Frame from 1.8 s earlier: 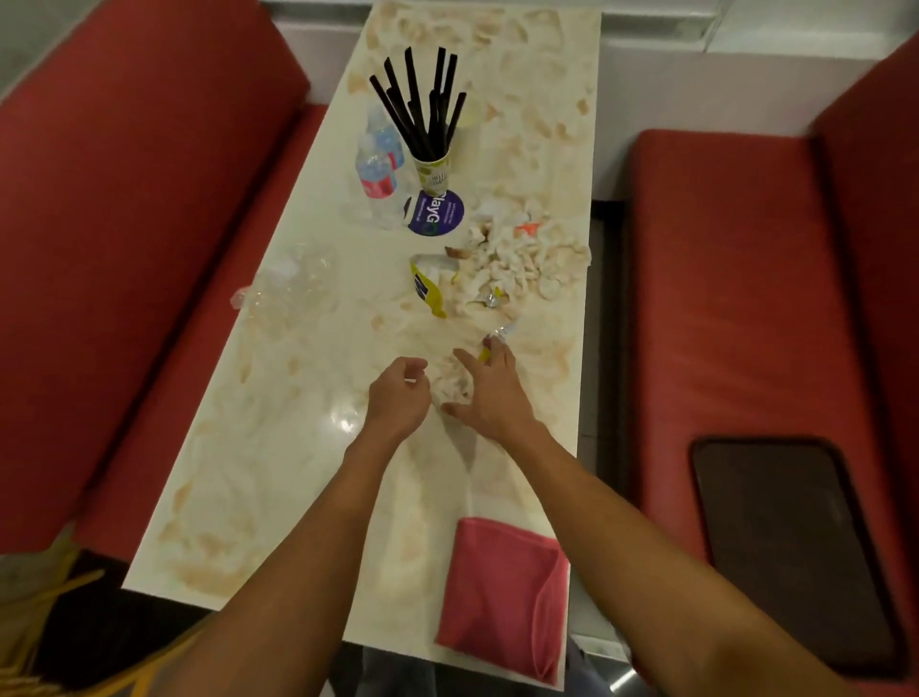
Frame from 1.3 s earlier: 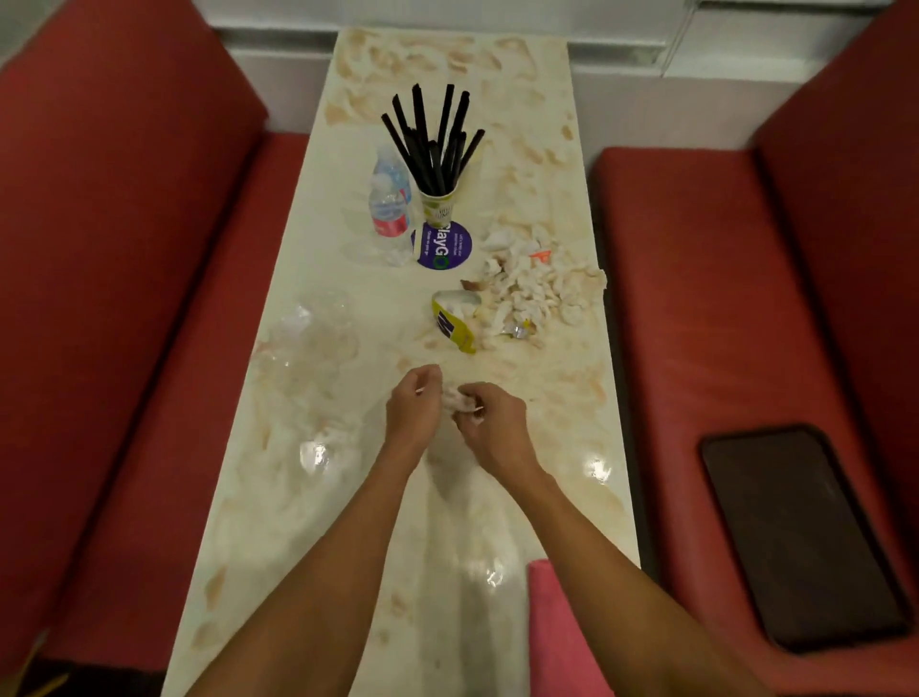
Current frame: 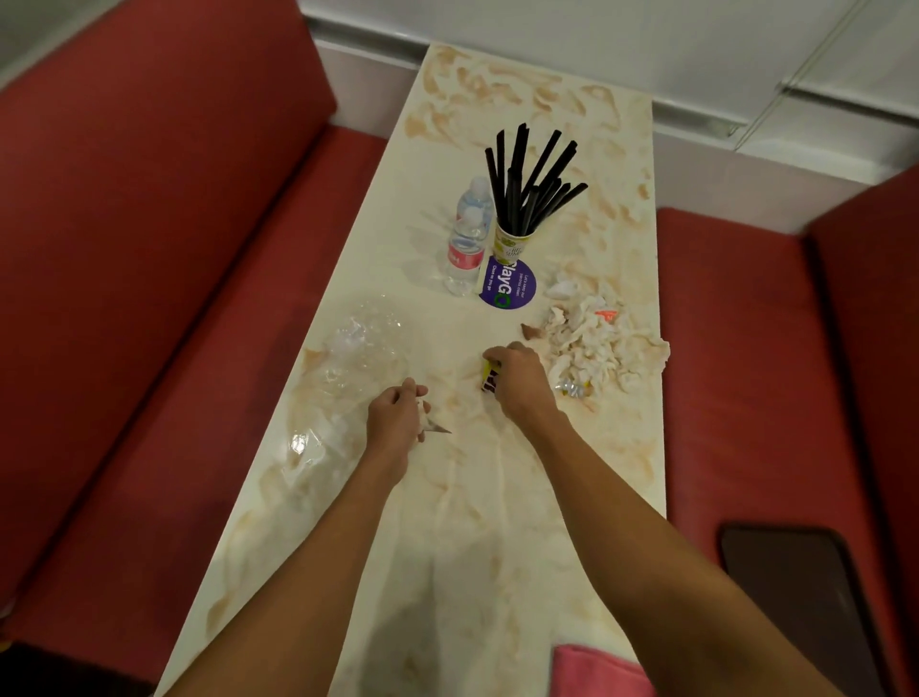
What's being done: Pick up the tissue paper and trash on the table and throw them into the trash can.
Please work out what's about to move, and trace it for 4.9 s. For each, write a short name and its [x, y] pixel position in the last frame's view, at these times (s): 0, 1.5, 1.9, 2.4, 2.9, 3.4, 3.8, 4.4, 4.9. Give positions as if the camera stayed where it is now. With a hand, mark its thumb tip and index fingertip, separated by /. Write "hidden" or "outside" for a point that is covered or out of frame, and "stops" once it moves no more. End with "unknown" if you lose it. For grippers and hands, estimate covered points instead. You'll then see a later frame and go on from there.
yellow snack wrapper: [491, 375] [334, 474] [324, 473] [423, 465] [452, 475] [448, 497] [471, 563] outside outside
clear plastic wrap: [359, 348] [359, 348] [367, 402] [495, 426] [532, 422] [548, 473] [551, 535] outside outside
left hand: [407, 383]/[426, 397] [317, 426]/[314, 455] [306, 427]/[304, 454] [412, 415]/[408, 442] [442, 424]/[437, 454] [447, 439]/[436, 470] [483, 494]/[465, 529] outside outside
right hand: [509, 387]/[489, 360] [299, 380]/[327, 313] [379, 398]/[378, 377] [495, 428]/[501, 417] [541, 420]/[543, 391] [535, 470]/[549, 464] [545, 529]/[554, 503] outside outside

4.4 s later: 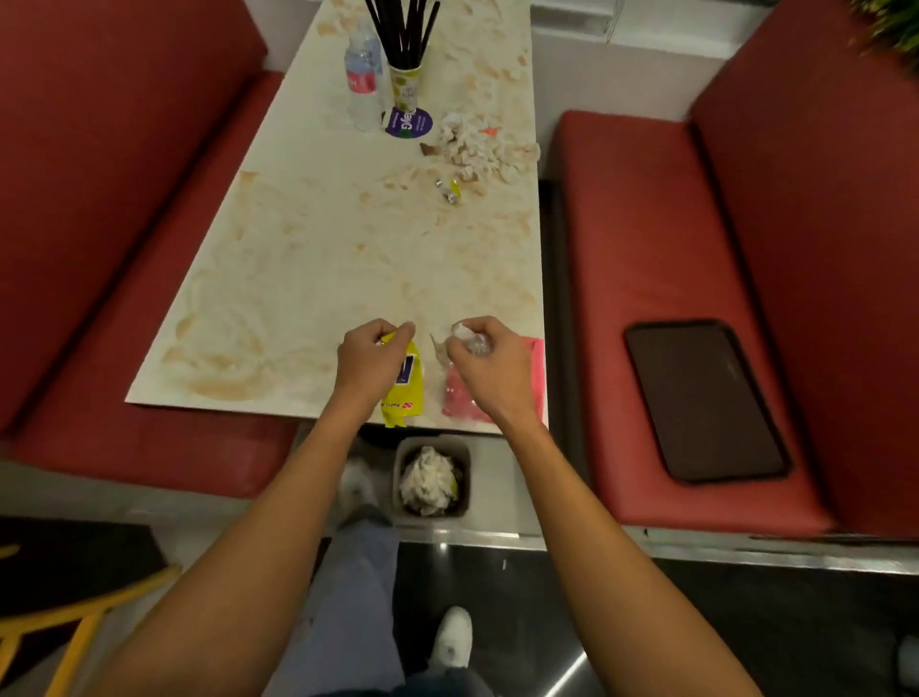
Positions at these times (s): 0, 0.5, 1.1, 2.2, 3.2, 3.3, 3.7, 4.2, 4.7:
yellow snack wrapper: [404, 382] [401, 499] [393, 511] [400, 473] [432, 483] [428, 476] stops
clear plastic wrap: [462, 352] [445, 472] [442, 504] [428, 493] [442, 475] [444, 475] [441, 483] [436, 489] [436, 489]
left hand: [409, 325]/[402, 353] [407, 434]/[397, 468] [394, 467]/[391, 490] [392, 448]/[389, 451] [432, 478]/[429, 453] [432, 481]/[431, 457] [435, 478]/[433, 457] [423, 488]/[426, 477] [410, 499]/[420, 496]
right hand: [454, 341]/[458, 329] [445, 457]/[448, 447] [436, 484]/[449, 476] [416, 497]/[436, 462] [439, 492]/[441, 484] [439, 495]/[438, 487] [444, 492]/[446, 476] [441, 505]/[447, 491] [436, 517]/[438, 492]

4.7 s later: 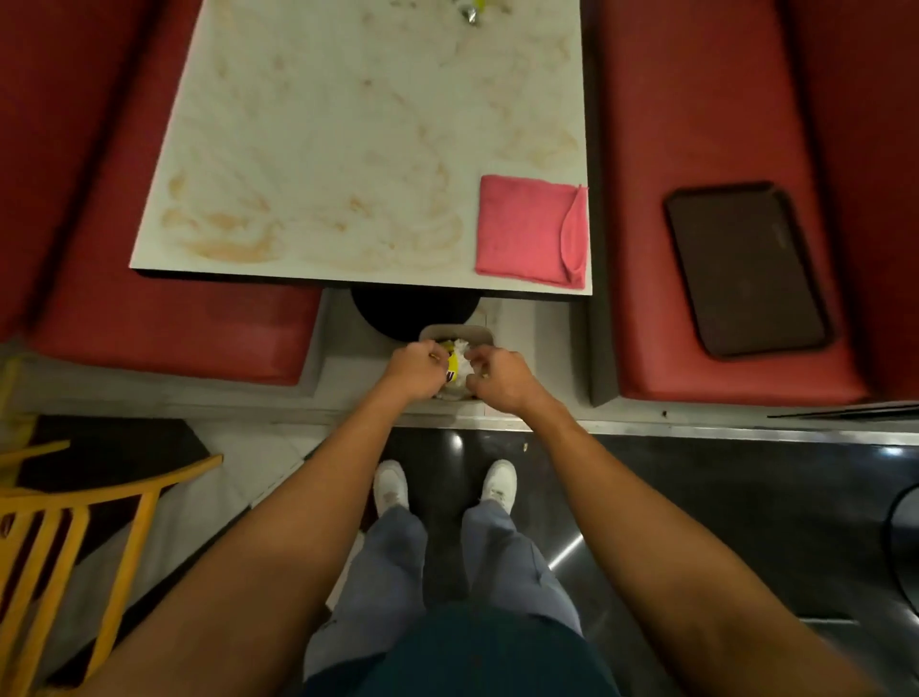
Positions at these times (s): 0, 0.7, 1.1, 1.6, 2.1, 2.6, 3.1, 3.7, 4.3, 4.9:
silver and yellow foil wrapper: [471, 10] [471, 10] [471, 10] [471, 10] [471, 10] [471, 10] [471, 10] [443, 13] outside outside
long crumpled white tissue: hidden outside outside outside outside outside outside [427, 26] outside [409, 16]
left hand: [442, 365]/[452, 363] [445, 240]/[457, 239] [450, 123]/[460, 116] outside outside outside outside outside outside outside
right hand: [470, 382]/[469, 361] [481, 255]/[483, 236] [496, 145]/[492, 129] [522, 20]/[516, 3] outside outside outside outside outside outside

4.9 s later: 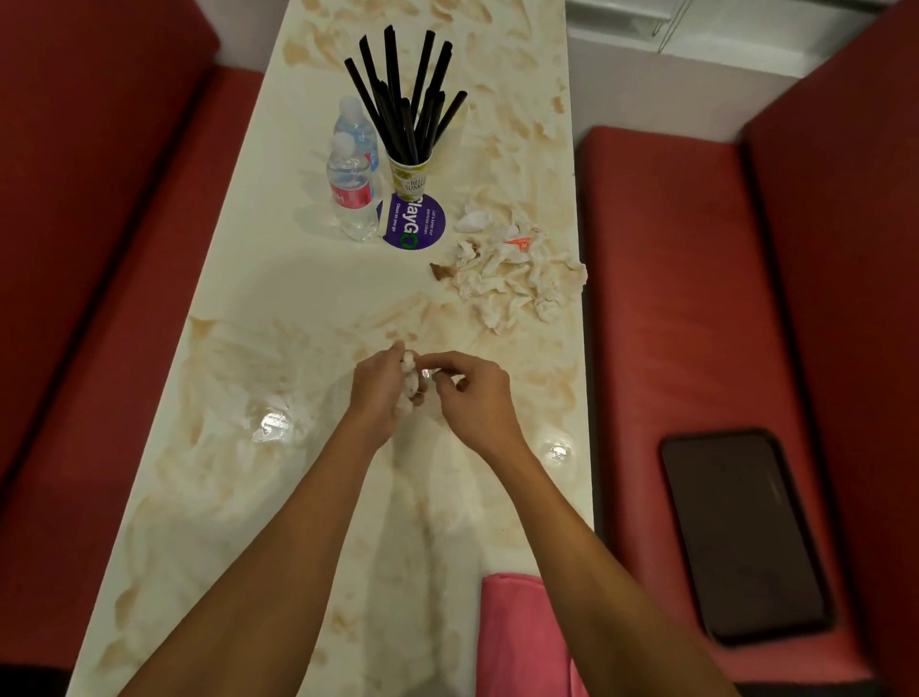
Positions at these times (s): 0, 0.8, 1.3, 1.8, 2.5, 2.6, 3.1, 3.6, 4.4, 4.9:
silver and yellow foil wrapper: [429, 374] [414, 394] [496, 312] hidden hidden hidden hidden hidden hidden hidden
long crumpled white tissue: [409, 375] [376, 377] [404, 363] [395, 362] [391, 385] [385, 389] [370, 419] [400, 504] outside outside
wad of crumpled white tissues: [500, 286] [500, 286] [496, 277] [478, 293] [474, 321] [471, 331] [468, 383] [482, 504] outside outside
left hand: [401, 348]/[420, 366] [378, 331]/[375, 360] [406, 325]/[404, 350] [397, 330]/[397, 351] [397, 353]/[395, 376] [391, 355]/[389, 377] [384, 376]/[386, 403] [423, 456]/[424, 493] outside outside
right hand: [448, 374]/[423, 361] [440, 389]/[428, 386] [504, 319]/[504, 282] [472, 320]/[476, 303] [469, 329]/[477, 305] [459, 330]/[469, 290] [464, 379]/[471, 381] [460, 483]/[462, 491] outside outside

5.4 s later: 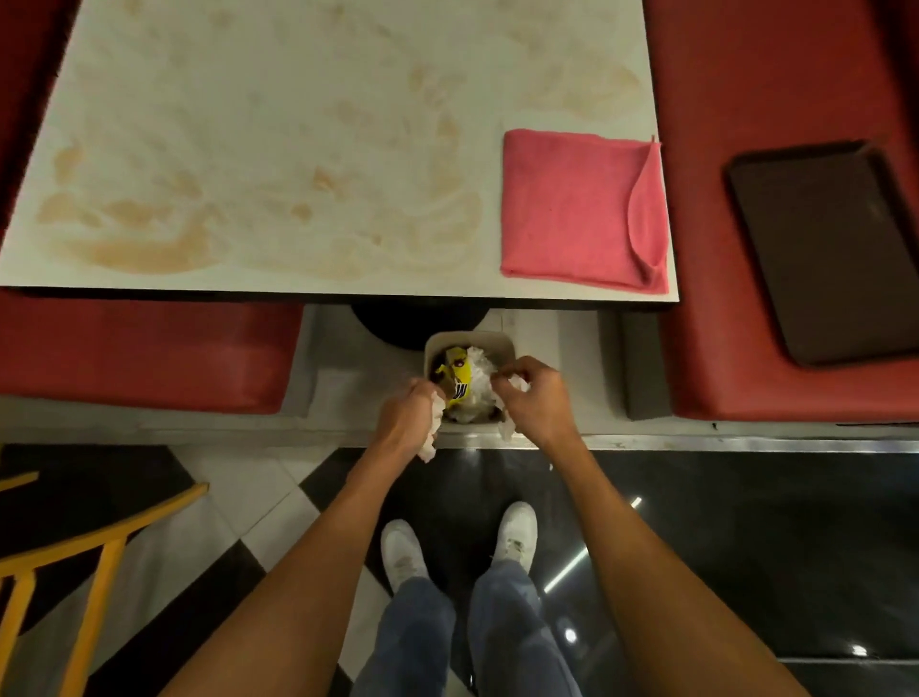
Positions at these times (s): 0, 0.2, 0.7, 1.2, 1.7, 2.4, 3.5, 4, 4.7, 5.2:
long crumpled white tissue: [431, 425] [443, 396] [432, 366] [437, 363] [464, 373] [434, 417] [434, 417] hidden hidden hidden
wad of crumpled white tissues: [511, 391] [495, 386] [460, 366] [464, 363] [473, 377] [473, 377] [473, 377] hidden hidden hidden
left hand: [427, 387]/[442, 405] [433, 369]/[440, 370] [427, 366]/[432, 362] [442, 361]/[438, 350] [475, 386]/[470, 363] [451, 391]/[447, 375] outside outside outside outside
right hand: [495, 377]/[497, 376] [484, 367]/[486, 363] [452, 386]/[451, 359] [464, 374]/[470, 341] [495, 378]/[498, 352] [487, 408]/[490, 371] [520, 18]/outside outside outside outside

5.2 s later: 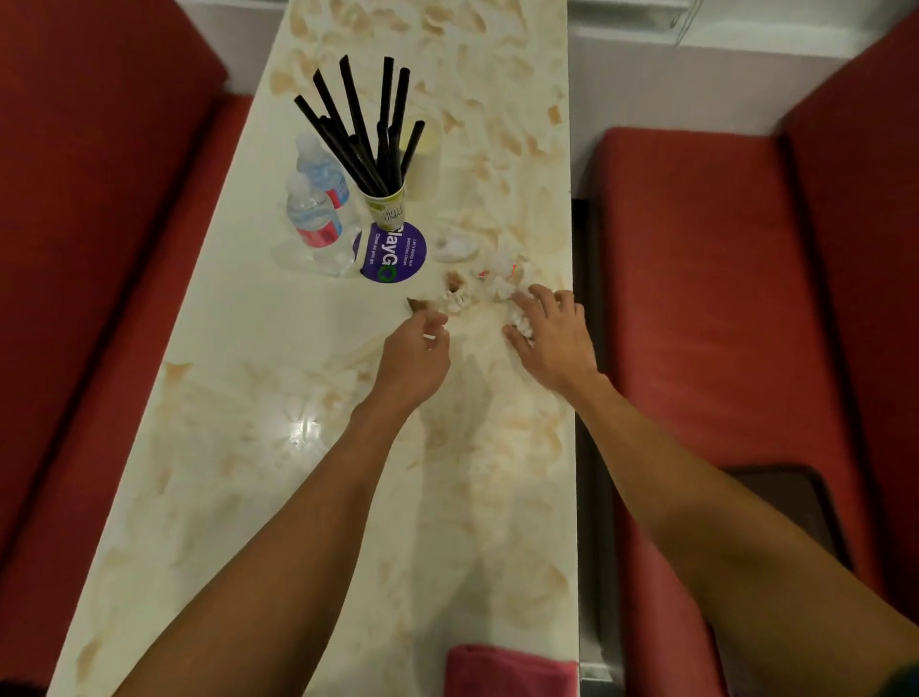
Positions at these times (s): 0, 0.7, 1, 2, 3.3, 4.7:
crumpled off-white napkin: [523, 318] [538, 341] [527, 309] [537, 324] [492, 257] [462, 406]
stained tissue scraps with orange bit: [488, 280] [488, 280] [488, 280] [488, 280] [464, 326] [410, 399]
small white tissue ball: [455, 247] [455, 247] [455, 247] [455, 247] [455, 247] [442, 423]
left hand: [439, 327]/[443, 319] [438, 345]/[448, 337] [433, 344]/[443, 337] [422, 332]/[427, 318] [454, 308]/[455, 299] [415, 385]/[421, 376]
right hand: [509, 326]/[520, 298] [527, 335]/[537, 345] [531, 316]/[534, 303] [526, 328]/[524, 318] [489, 264]/[483, 245] [446, 407]/[430, 415]

